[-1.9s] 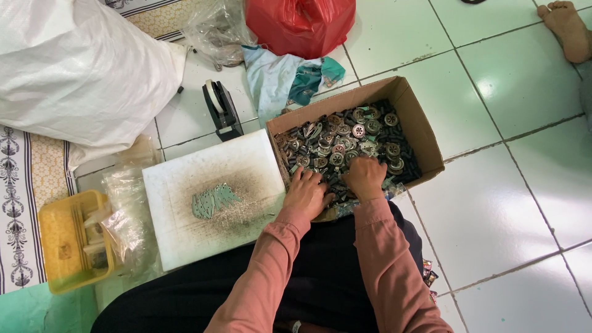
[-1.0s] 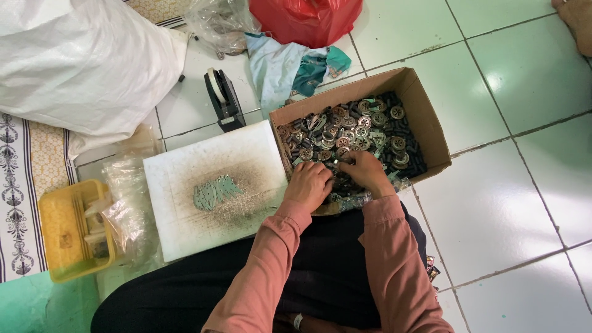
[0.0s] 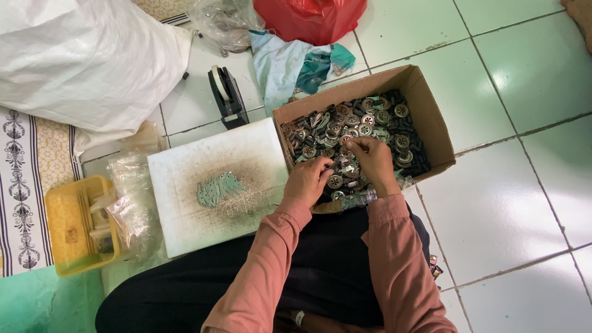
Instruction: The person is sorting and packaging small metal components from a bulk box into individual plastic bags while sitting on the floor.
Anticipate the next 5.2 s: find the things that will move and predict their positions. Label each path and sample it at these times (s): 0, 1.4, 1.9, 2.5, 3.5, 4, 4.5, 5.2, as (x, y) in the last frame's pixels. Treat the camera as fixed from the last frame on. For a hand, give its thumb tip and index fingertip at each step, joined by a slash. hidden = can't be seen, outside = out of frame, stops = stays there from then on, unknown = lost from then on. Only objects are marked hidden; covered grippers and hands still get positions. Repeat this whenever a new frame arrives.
bunch of silvery-green metal pieces: (219, 190) (219, 190) (219, 190) (244, 177) (226, 183) (226, 186) (223, 188) (216, 191)
small flat metal piece: hidden (331, 158) (241, 177) hidden hidden hidden hidden hidden
small flat metal piece: hidden (348, 147) (296, 163) hidden hidden hidden hidden hidden
left hand: (332, 169)/(330, 162) (330, 166)/(332, 152) (246, 181)/(234, 164) (242, 187)/(230, 171) (209, 219)/(204, 200) (222, 218)/(217, 196) stops
right hand: (349, 142)/(347, 141) (345, 153)/(344, 141) (298, 168)/(298, 155) (245, 180)/(243, 170) (236, 202)/(231, 187) (232, 205)/(229, 187) (230, 211)/(226, 191) (224, 214)/(223, 192)

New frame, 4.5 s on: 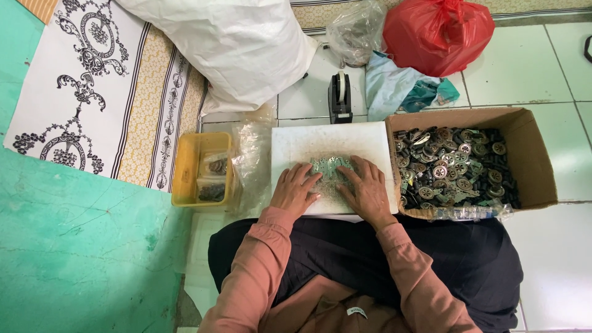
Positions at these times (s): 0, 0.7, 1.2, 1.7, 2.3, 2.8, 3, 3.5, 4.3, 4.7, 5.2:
clear plastic bag: hidden hidden hidden (245, 156) (244, 161) (292, 201) (297, 201) (291, 185) (293, 172) (295, 166) (314, 173)
bunch of silvery-green metal pieces: (330, 168) (329, 168) (326, 170) (326, 170) (326, 170) (326, 170) (326, 170) (332, 169) (327, 166) (326, 168) (342, 177)
left hand: (319, 194)/(320, 175) (320, 195)/(322, 176) (219, 172)/(204, 165) (234, 171)/(228, 169) (231, 167)/(268, 161) (265, 169)/(273, 167) (266, 173)/(269, 168) (298, 181)/(293, 176) (285, 174)/(280, 169) (293, 167)/(288, 167) (313, 165)/(312, 166)
right hand: (337, 187)/(338, 169) (334, 188)/(336, 169) (337, 164)/(337, 148) (252, 169)/(241, 155) (253, 154)/(253, 150) (326, 234)/(321, 233) (328, 247)/(326, 231) (341, 178)/(353, 161) (343, 173)/(348, 163) (346, 171)/(345, 162) (330, 150)/(335, 147)

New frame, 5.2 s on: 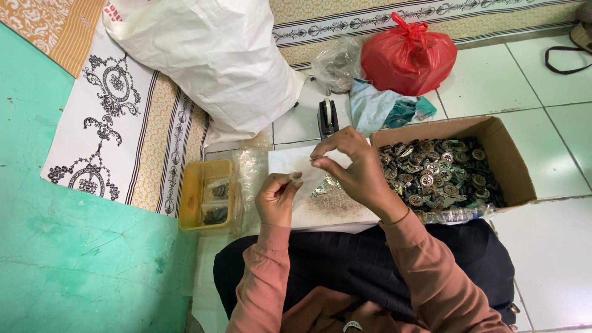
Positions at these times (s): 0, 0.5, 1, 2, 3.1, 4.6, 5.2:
clear plastic bag: (303, 183) (294, 185) (282, 182) (300, 185) (302, 180) (293, 182) (296, 183)
left hand: (302, 176)/(301, 177) (285, 180)/(284, 177) (268, 178)/(267, 176) (288, 179)/(288, 180) (291, 177)/(290, 175) (280, 174)/(279, 171) (282, 176)/(282, 172)
right hand: (311, 159)/(315, 156) (329, 147)/(331, 146) (321, 191)/(316, 188) (337, 182)/(335, 177) (321, 151)/(315, 151) (334, 195)/(334, 188) (327, 154)/(328, 147)

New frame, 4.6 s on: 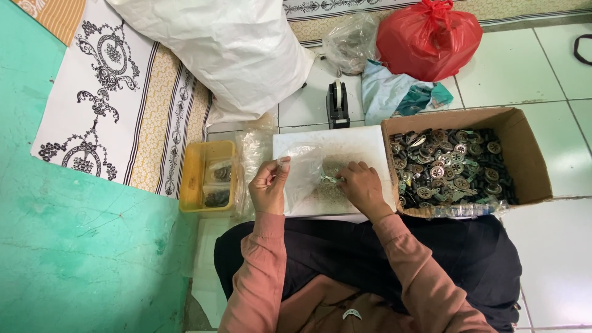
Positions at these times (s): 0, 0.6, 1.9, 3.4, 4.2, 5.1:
clear plastic bag: (301, 172) (304, 173) (287, 172) (292, 174) (319, 175) (318, 174)
bunch of silvery-green metal pieces: (333, 177) (343, 178) (331, 176) hidden (345, 177) (349, 176)
left hand: (287, 163)/(286, 159) (289, 165)/(289, 161) (270, 167)/(266, 154) (276, 163)/(272, 165) (308, 162)/(304, 162) (305, 163)/(301, 162)
right hand: (341, 185)/(341, 178) (339, 144)/(341, 137) (350, 187)/(352, 182) (318, 175)/(310, 166) (357, 183)/(357, 173) (365, 186)/(366, 179)

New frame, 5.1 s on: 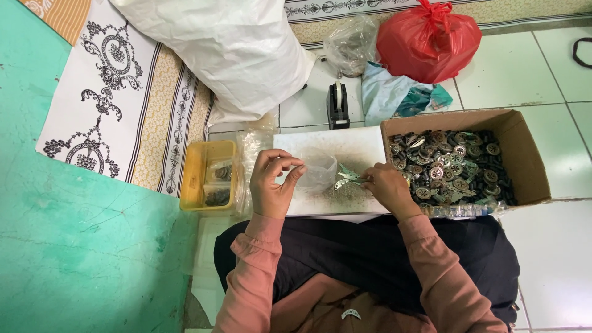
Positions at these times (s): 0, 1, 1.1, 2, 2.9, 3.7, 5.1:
clear plastic bag: (317, 174) (314, 178) (311, 181) (305, 182) (305, 170) (314, 169) (314, 169)
bunch of silvery-green metal pieces: (349, 177) (331, 188) (331, 188) (331, 188) (331, 188) (343, 177) (341, 179)
left hand: (305, 162)/(300, 162) (304, 165)/(303, 165) (303, 166)/(302, 166) (294, 167)/(296, 169) (292, 167)/(296, 169) (300, 162)/(306, 163) (304, 165)/(310, 168)
right hand: (365, 186)/(365, 180) (333, 158)/(328, 157) (319, 159)/(317, 159) (323, 174)/(320, 170) (340, 163)/(339, 148) (352, 183)/(352, 178) (350, 190)/(354, 179)

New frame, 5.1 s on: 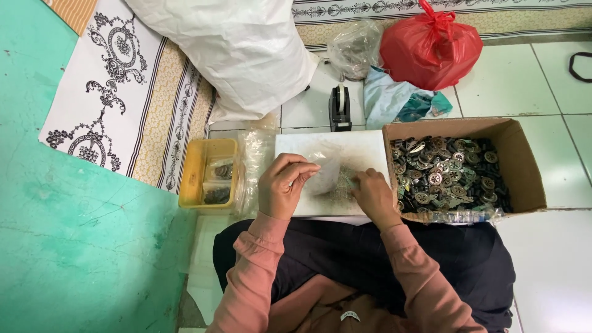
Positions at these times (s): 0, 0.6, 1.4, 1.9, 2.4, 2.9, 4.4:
clear plastic bag: (322, 169) (327, 170) (321, 179) (322, 173) (350, 177) (349, 182) (340, 162)
bunch of silvery-green metal pieces: (346, 180) (347, 186) hidden hidden (343, 206) (343, 203) hidden
left hand: (312, 164)/(319, 167) (318, 167)/(324, 169) (310, 169)/(314, 172) (328, 202)/(301, 160) (341, 211)/(342, 202) (328, 204)/(332, 213) (358, 213)/(354, 188)
right hand: (353, 193)/(357, 181) (349, 198)/(351, 191) (315, 161)/(318, 154) (328, 181)/(330, 173) (367, 145)/(363, 149) (363, 161)/(367, 152) (346, 202)/(333, 176)

